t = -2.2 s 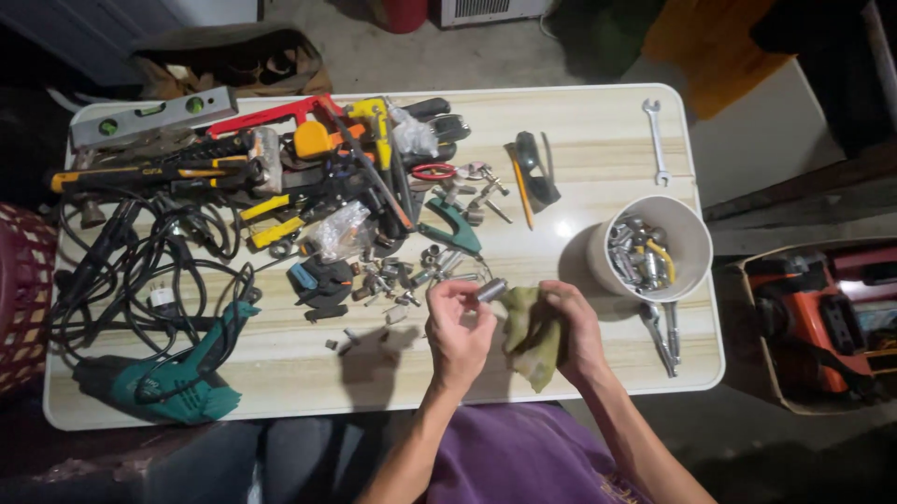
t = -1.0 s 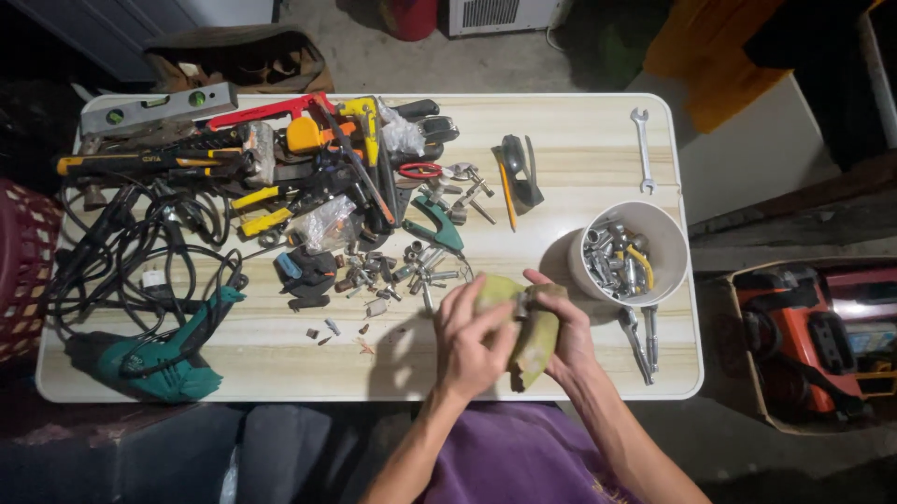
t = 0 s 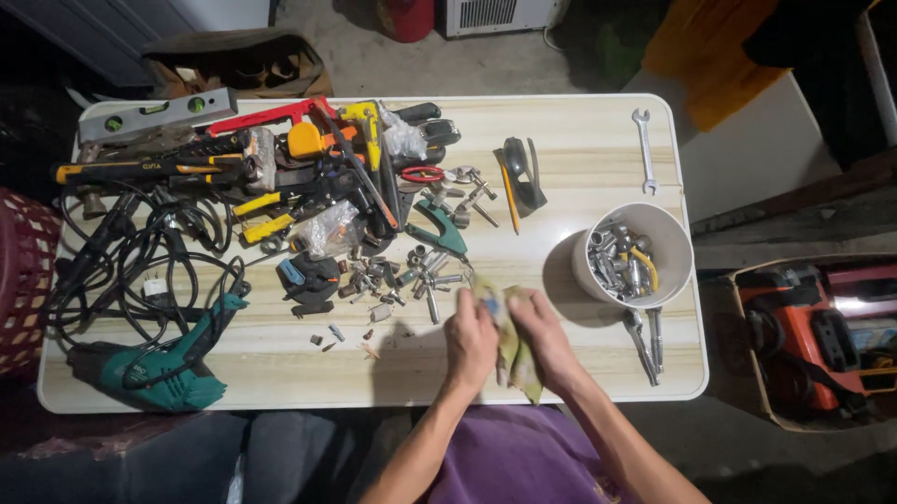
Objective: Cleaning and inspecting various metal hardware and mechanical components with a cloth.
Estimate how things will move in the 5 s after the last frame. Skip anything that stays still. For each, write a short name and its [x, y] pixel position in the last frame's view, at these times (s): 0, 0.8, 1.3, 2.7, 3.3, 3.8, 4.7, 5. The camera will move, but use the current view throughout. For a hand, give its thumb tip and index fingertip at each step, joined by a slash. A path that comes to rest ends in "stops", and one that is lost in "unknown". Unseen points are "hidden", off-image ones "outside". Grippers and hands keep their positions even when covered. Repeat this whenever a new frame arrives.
olive green cleaning cloth: [510, 343] [516, 335] [524, 348] [529, 343] [525, 328] [521, 360] [528, 354] [526, 337]
chrome socket: hidden hidden [515, 317] [514, 310] [510, 317] [510, 323] [525, 308] [498, 301]
left hand: [489, 304]/[488, 299] [503, 326]/[494, 329] [515, 332]/[507, 307] [511, 322]/[502, 300] [510, 324]/[502, 310] [508, 329]/[505, 317] [532, 322]/[519, 296] [510, 312]/[497, 291]
right hand: [515, 302]/[506, 298] [541, 283]/[506, 303] [535, 281]/[520, 305] [536, 282]/[516, 282] [551, 273]/[529, 290] [523, 287]/[512, 307] [545, 279]/[532, 299] [553, 275]/[524, 286]

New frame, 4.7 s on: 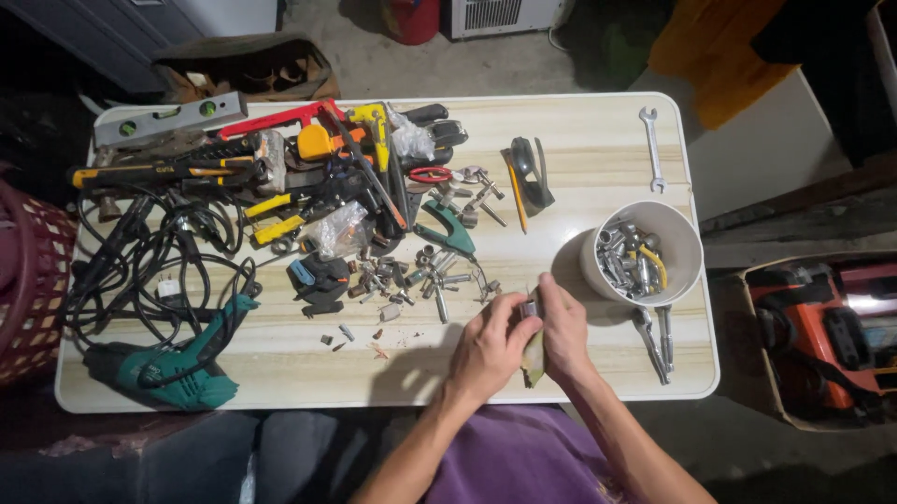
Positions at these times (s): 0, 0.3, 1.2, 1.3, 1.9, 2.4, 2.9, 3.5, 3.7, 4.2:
olive green cleaning cloth: [533, 356] [531, 338] [528, 352] [528, 357] [527, 347] [557, 334] [639, 346] [679, 343] [633, 319] [516, 308]
chrome socket: [528, 309] [501, 302] [515, 315] [517, 315] [512, 310] [508, 291] [615, 293] hidden hidden hidden
left hand: [536, 323]/[522, 298] [514, 313]/[500, 293] [522, 327]/[513, 303] [524, 324]/[511, 305] [522, 309]/[511, 309] [509, 302]/[498, 283] [614, 304]/[605, 284] [632, 283]/[623, 267] [557, 277]/[548, 264] [422, 295]/[413, 288]
right hand: [548, 280]/[535, 300] [556, 276]/[527, 288] [521, 287]/[513, 299] [523, 287]/[514, 299] [540, 285]/[527, 300] [597, 278]/[578, 294] [698, 304]/[669, 295] [739, 307]/[708, 309] [680, 271]/[650, 275] [533, 251]/[526, 274]

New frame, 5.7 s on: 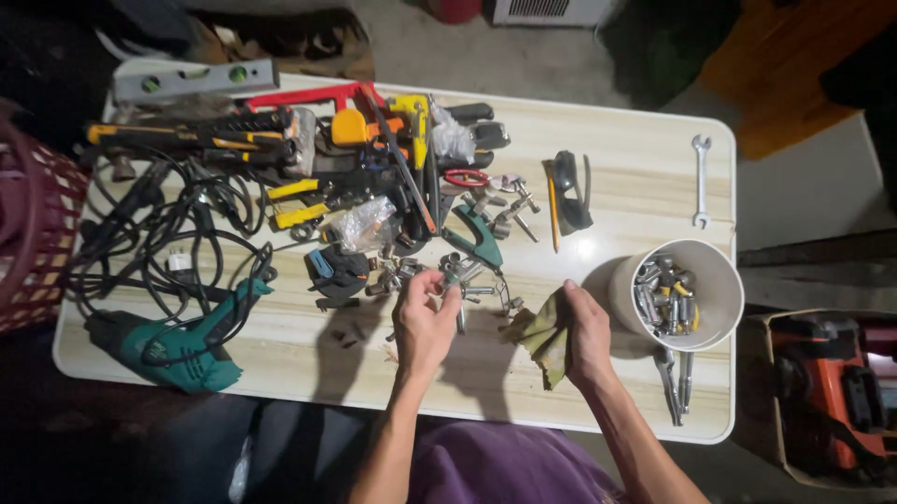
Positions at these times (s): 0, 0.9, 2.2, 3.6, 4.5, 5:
olive green cleaning cloth: [542, 335] [548, 405] [556, 418] [558, 397] [562, 406] [557, 417]
chrome socket with green band: [451, 277] hidden hidden [554, 361] [559, 362] [576, 383]
left hand: [455, 291]/[440, 280] [532, 346]/[536, 340] [550, 379]/[539, 361] [548, 368]/[542, 346] [536, 354]/[545, 367] [584, 396]/[574, 368]
right hand: [572, 283]/[558, 301] [553, 342]/[551, 327] [545, 350]/[531, 351] [589, 327]/[560, 340] [590, 327]/[569, 348] [584, 328]/[550, 341]

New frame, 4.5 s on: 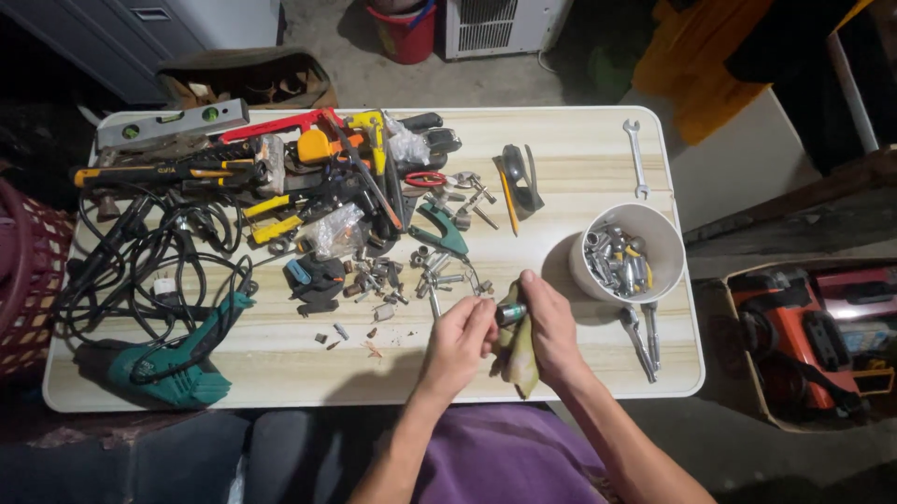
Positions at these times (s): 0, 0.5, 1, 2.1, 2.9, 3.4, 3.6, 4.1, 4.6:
olive green cleaning cloth: [517, 351] [519, 369] [514, 371] [523, 332] [513, 338] [527, 328] [516, 340] [529, 317] [580, 321]
chrome socket with green band: [510, 312] [515, 314] hidden [484, 292] [508, 301] [512, 295] [499, 305] [498, 283] [535, 266]
left hand: [488, 306]/[499, 319] [524, 325]/[511, 301] [495, 312]/[484, 297] [486, 308]/[473, 282] [509, 306]/[500, 302] [510, 307]/[501, 296] [509, 310]/[495, 302] [489, 299]/[482, 286] [527, 278]/[521, 264]
right hand: [532, 275]/[519, 299] [532, 281]/[505, 300] [507, 291]/[499, 303] [545, 283]/[533, 296] [522, 286]/[515, 279] [560, 274]/[525, 276] [517, 290]/[503, 291] [554, 266]/[549, 271] [629, 272]/[617, 277]

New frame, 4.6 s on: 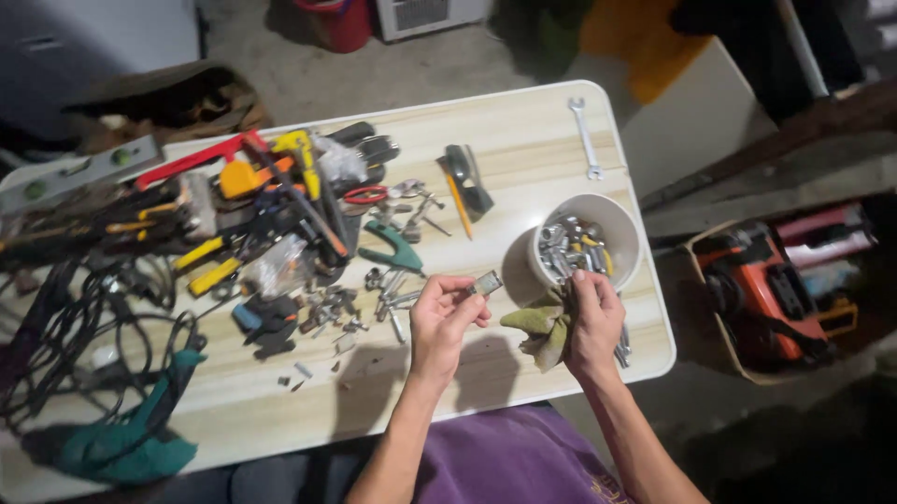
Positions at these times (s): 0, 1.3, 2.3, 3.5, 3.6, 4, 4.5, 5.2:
olive green cleaning cloth: [541, 330] [617, 311] [423, 328] [415, 311] [417, 310] [423, 315] [439, 351] [446, 350]
short steel socket: hidden hidden hidden hidden hidden [325, 287] [413, 312] [442, 311]
left hand: [478, 299]/[471, 283] [558, 266]/[548, 277] [339, 328]/[335, 320] [330, 286]/[313, 286] [324, 287]/[307, 286] [326, 299]/[317, 285] [423, 325]/[411, 306] [429, 331]/[406, 306]
right hand: [582, 274]/[573, 279] [657, 268]/[643, 273] [424, 271]/[421, 282] [423, 259]/[420, 270] [425, 258]/[421, 269] [433, 262]/[426, 272] [421, 293]/[414, 284] [449, 284]/[429, 282]

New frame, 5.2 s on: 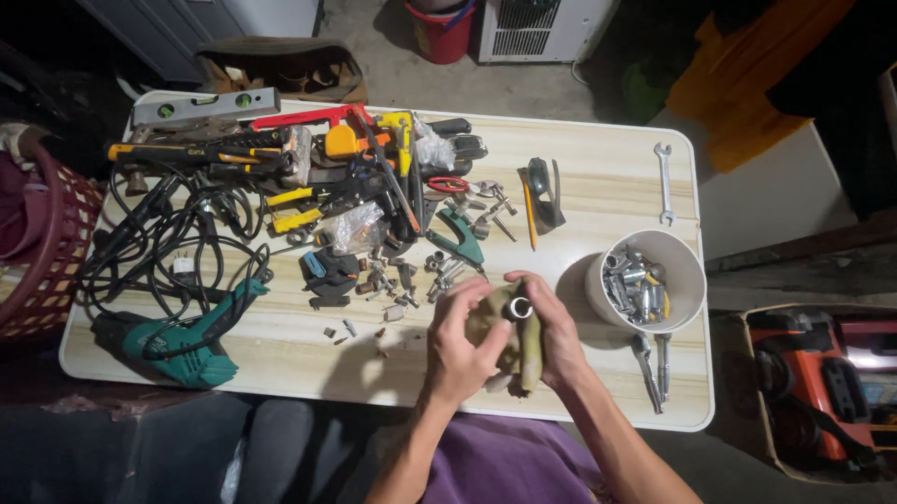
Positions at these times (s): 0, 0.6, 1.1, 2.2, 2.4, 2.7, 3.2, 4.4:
olive green cleaning cloth: [516, 344] [525, 349] [524, 302] [514, 313] [519, 316] [524, 320] [508, 342] [517, 342]
short steel socket: [519, 307] [523, 307] [484, 291] [496, 300] [509, 295] hidden hidden [510, 313]
left hand: [504, 322]/[489, 292] [523, 324]/[512, 297] [495, 298]/[485, 285] [496, 308]/[492, 288] [495, 298]/[501, 281] [493, 294]/[498, 282] [502, 291]/[494, 296] [501, 297]/[501, 300]
right hand: [534, 282]/[511, 276] [547, 281]/[524, 272] [540, 294]/[530, 266] [523, 304]/[507, 280] [522, 305]/[511, 277] [542, 283]/[513, 287] [516, 303]/[509, 300] [529, 296]/[512, 298]

